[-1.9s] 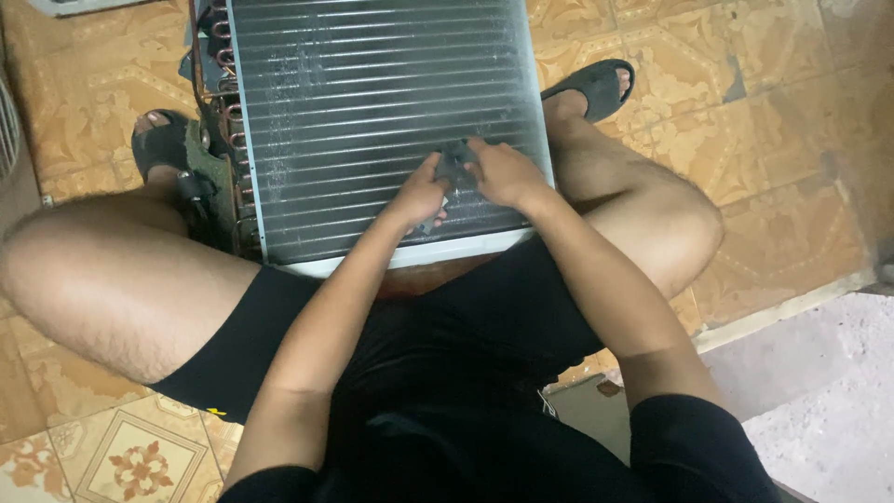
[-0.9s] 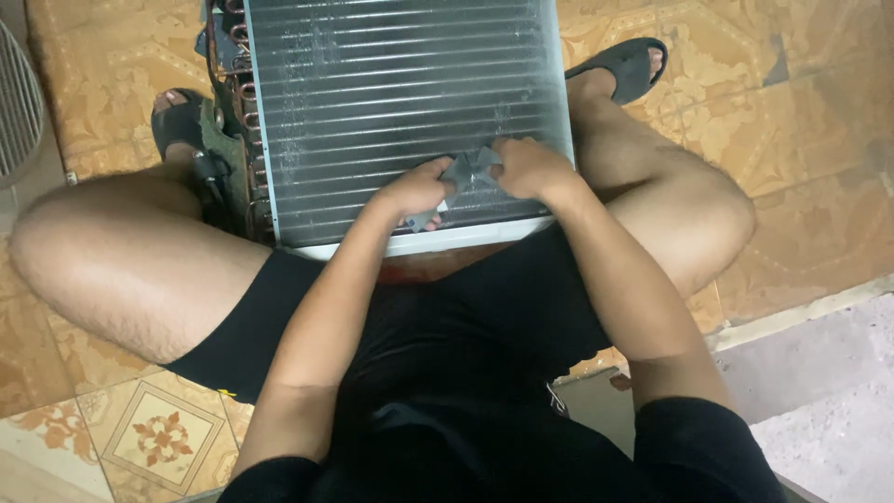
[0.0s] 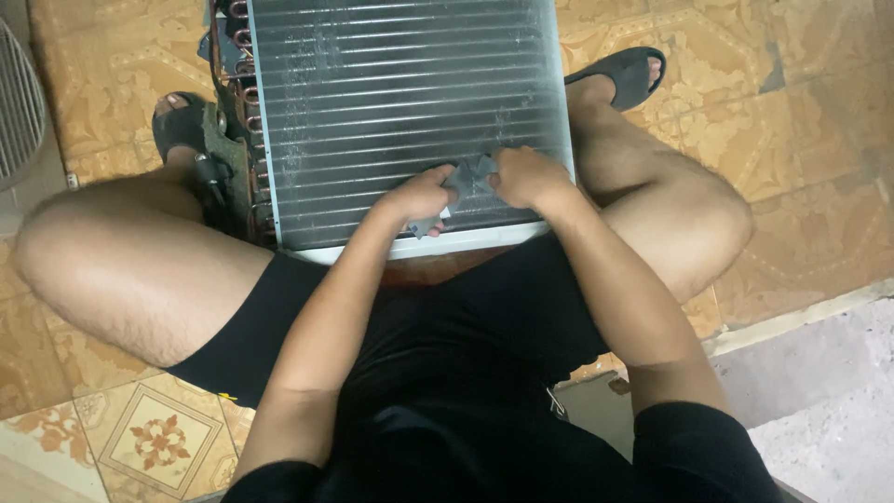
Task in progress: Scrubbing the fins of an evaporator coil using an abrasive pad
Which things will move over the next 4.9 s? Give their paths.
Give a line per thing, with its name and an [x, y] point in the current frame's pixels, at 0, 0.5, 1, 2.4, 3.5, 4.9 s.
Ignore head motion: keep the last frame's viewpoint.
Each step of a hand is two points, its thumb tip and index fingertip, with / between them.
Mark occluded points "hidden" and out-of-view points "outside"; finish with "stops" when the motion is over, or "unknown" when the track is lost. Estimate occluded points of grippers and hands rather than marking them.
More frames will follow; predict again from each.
left hand: [456, 196]/[457, 180] [457, 198]/[453, 178] [458, 197]/[460, 183] [470, 207]/[471, 188] [466, 202]/[470, 188] [457, 198]/[464, 188]
right hand: [496, 178]/[503, 166] [511, 192]/[512, 193] [502, 178]/[508, 182] [509, 174]/[511, 181] [508, 173]/[506, 176] [504, 178]/[504, 182]

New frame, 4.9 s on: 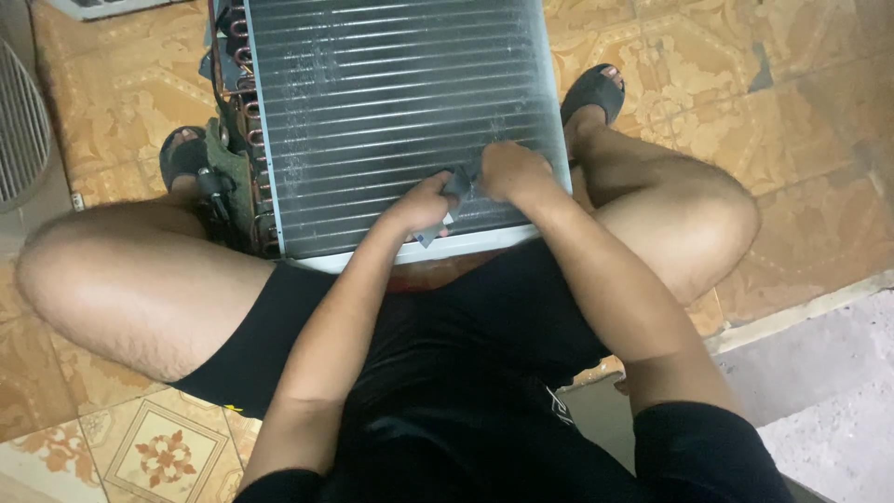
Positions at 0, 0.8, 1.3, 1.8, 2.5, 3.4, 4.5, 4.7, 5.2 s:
left hand: [453, 200]/[460, 190] [458, 201]/[462, 189] [464, 209]/[468, 189] [443, 189]/[452, 174] [451, 224]/[457, 211] [451, 219]/[454, 199] [457, 213]/[457, 187] [452, 208]/[451, 183] [455, 210]/[454, 190]

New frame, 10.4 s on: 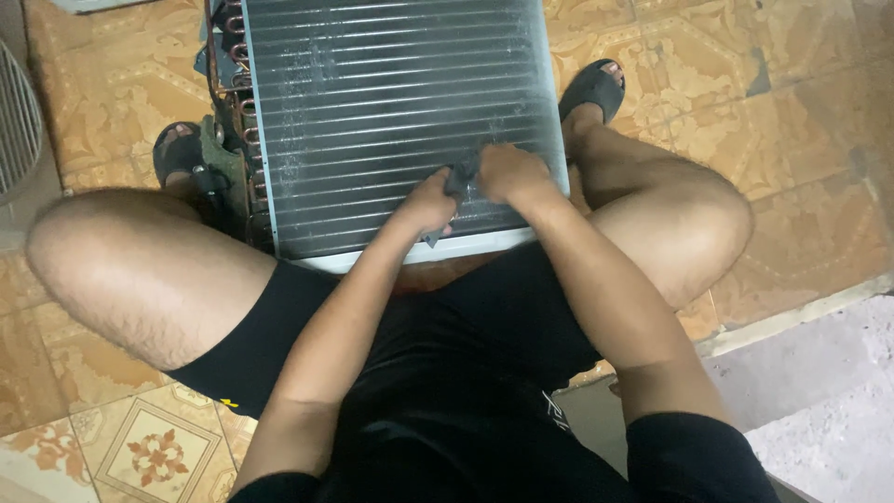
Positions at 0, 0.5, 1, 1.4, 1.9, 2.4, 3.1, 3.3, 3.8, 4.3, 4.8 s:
gray abrasive pad: [474, 162] [476, 168] [476, 169] [477, 166] [476, 166] [490, 147] [485, 143] [485, 143] [485, 143] [486, 147] [481, 167]
right hand: [495, 179]/[495, 188] [497, 178]/[499, 184] [497, 178]/[499, 176] [491, 177]/[501, 180] [496, 171]/[503, 183] [503, 156]/[511, 160] [504, 158]/[504, 143] [498, 165]/[504, 143] [493, 167]/[506, 143] [505, 164]/[508, 145] [503, 168]/[507, 179]

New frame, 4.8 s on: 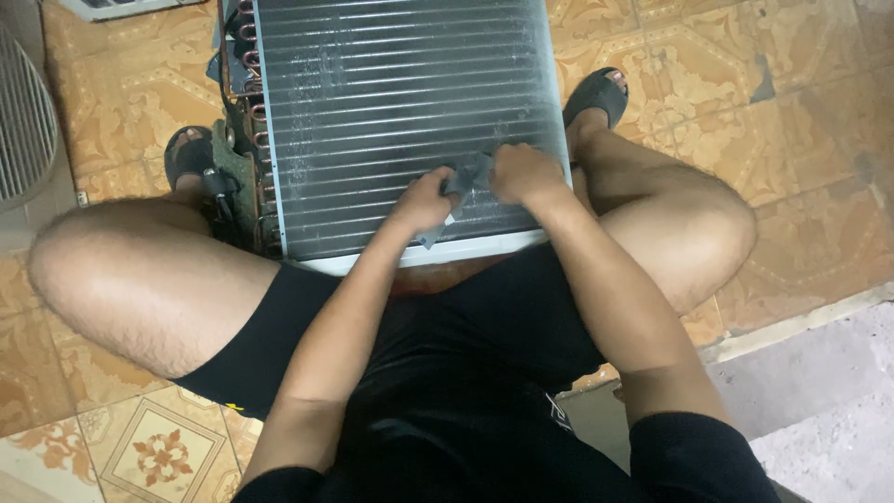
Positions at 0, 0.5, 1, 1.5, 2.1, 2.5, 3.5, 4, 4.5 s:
gray abrasive pad: [483, 169] [478, 165] [480, 171] [491, 136] [479, 162] stops
right hand: [505, 170]/[509, 182] [507, 177]/[506, 182] [508, 182]/[508, 184] [506, 148]/[507, 134] [497, 170]/[505, 172] stops

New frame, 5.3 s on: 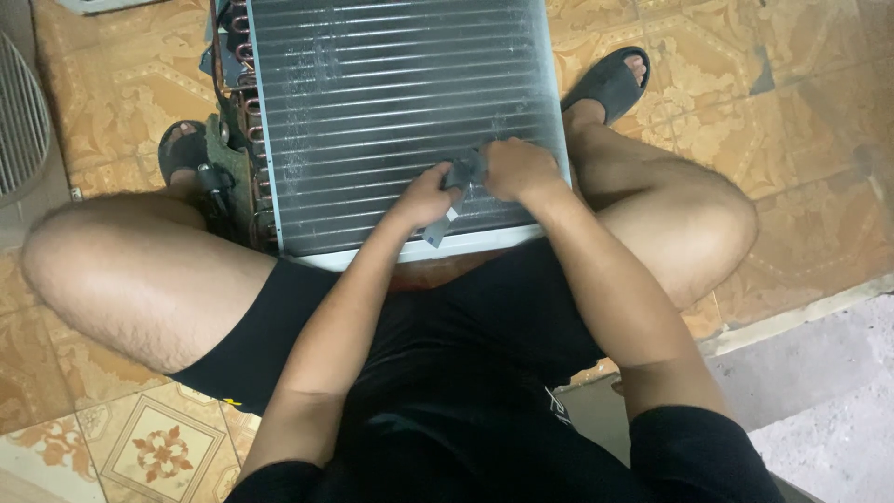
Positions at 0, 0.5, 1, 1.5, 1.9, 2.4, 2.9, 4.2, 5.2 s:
gray abrasive pad: [451, 201] [454, 202] [442, 185] [410, 133] [247, 52] [310, 123] [383, 286] [389, 258] [392, 281]
gray abrasive pad: [476, 163] [477, 161] [485, 156] [487, 119] [561, 62] [509, 112] [451, 291] [452, 241] [458, 179]
finned evaporator coil unit: [401, 92] [401, 92] [401, 92] [401, 92] [400, 112] [398, 129] [406, 118] [370, 98] [393, 122]
left hand: [461, 194]/[452, 170] [461, 197]/[450, 173] [451, 181]/[445, 156] [413, 126]/[406, 100] [261, 75]/[253, 70] [288, 141]/[280, 133] [369, 270]/[366, 269] [358, 263]/[372, 242] [360, 296]/[378, 268]
right hand: [498, 176]/[502, 178] [495, 174]/[501, 176] [515, 164]/[514, 168] [476, 141]/[514, 115] [551, 80]/[568, 99] [520, 134]/[537, 110] [471, 279]/[462, 264] [471, 223]/[468, 221] [474, 199]/[475, 162]

